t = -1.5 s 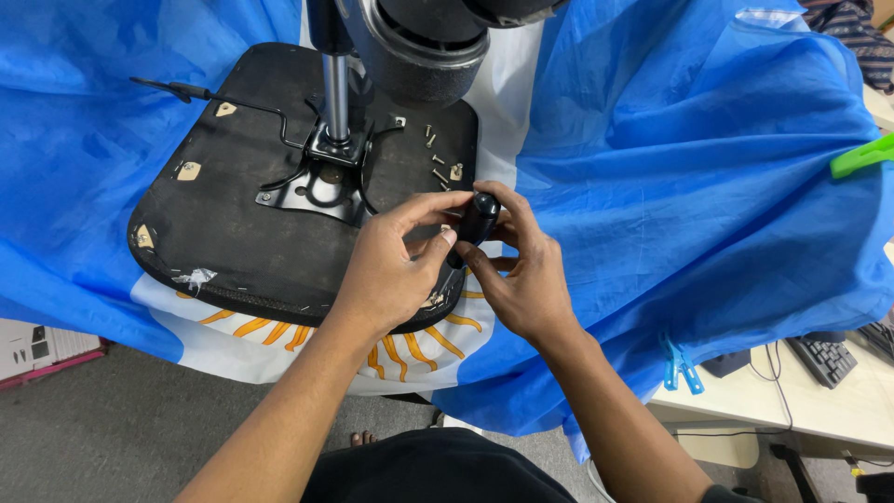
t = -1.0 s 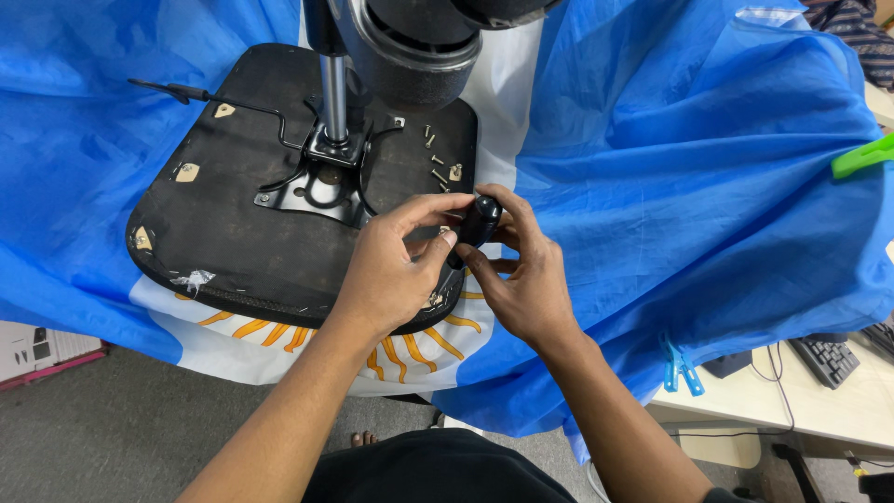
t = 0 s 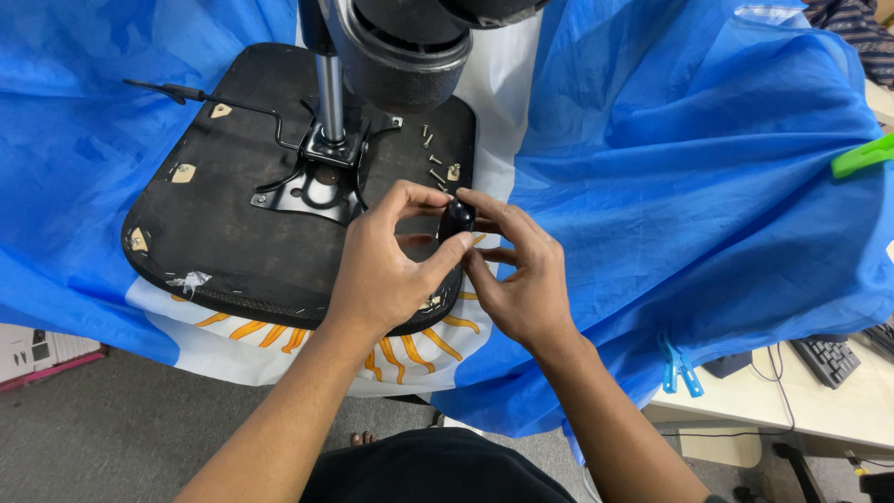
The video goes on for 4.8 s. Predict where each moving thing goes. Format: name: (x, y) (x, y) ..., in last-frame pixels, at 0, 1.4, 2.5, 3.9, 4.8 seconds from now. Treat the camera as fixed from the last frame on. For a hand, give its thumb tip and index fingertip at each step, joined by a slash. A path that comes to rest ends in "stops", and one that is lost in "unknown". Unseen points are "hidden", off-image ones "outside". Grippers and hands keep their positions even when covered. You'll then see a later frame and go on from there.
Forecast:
left hand: (466, 237)/(448, 206) (466, 231)/(456, 195) (479, 243)/(470, 210) (456, 239)/(459, 206) (471, 241)/(459, 209)
right hand: (465, 250)/(460, 191) (459, 250)/(475, 203) (456, 258)/(477, 202) (456, 254)/(474, 209) (451, 253)/(465, 215)

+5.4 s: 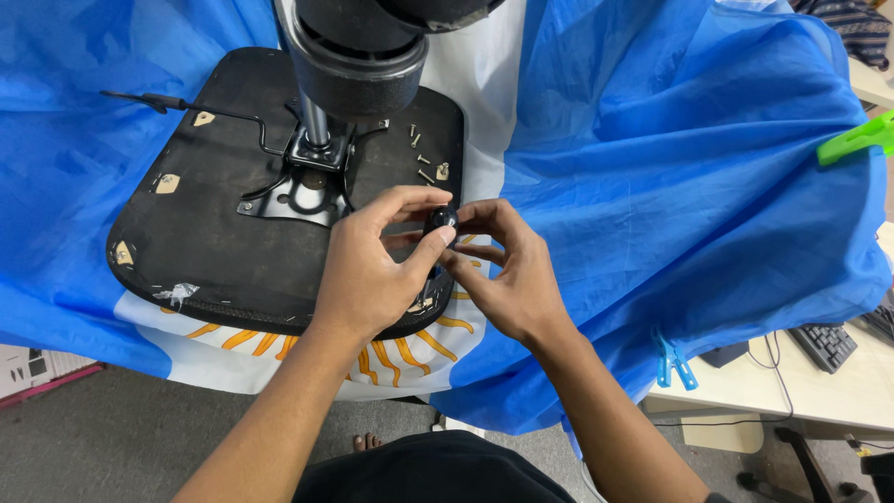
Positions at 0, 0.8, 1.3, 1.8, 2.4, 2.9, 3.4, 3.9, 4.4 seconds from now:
left hand: (449, 230)/(447, 198) (445, 244)/(444, 212) (448, 250)/(442, 219) (446, 248)/(442, 215) (438, 240)/(438, 209) (442, 243)/(437, 207) (444, 241)/(442, 212) (444, 238)/(451, 210) (434, 232)/(439, 206)
right hand: (442, 257)/(458, 219) (435, 261)/(453, 223) (433, 264)/(452, 231) (437, 262)/(455, 230) (437, 262)/(452, 226) (436, 265)/(438, 220) (433, 269)/(443, 228) stops

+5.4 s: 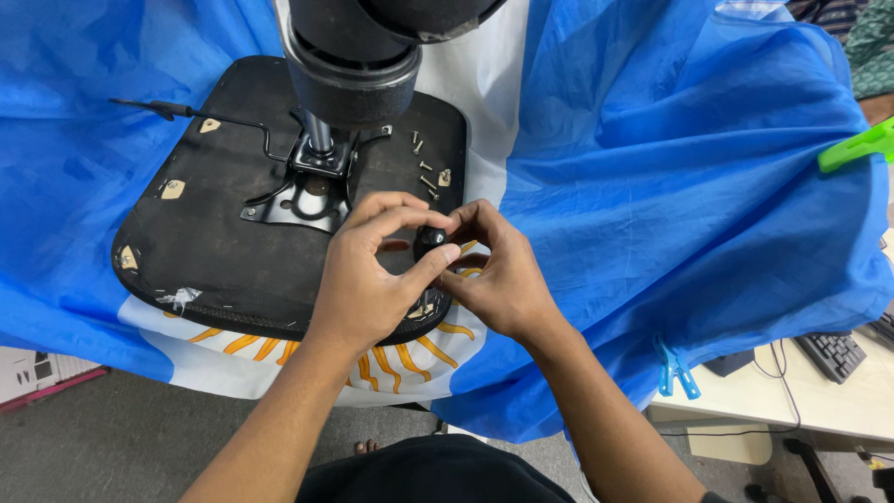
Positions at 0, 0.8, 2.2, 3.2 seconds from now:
left hand: (451, 250)/(448, 220) (454, 259)/(447, 223) (449, 245)/(446, 221) (442, 231)/(447, 194)

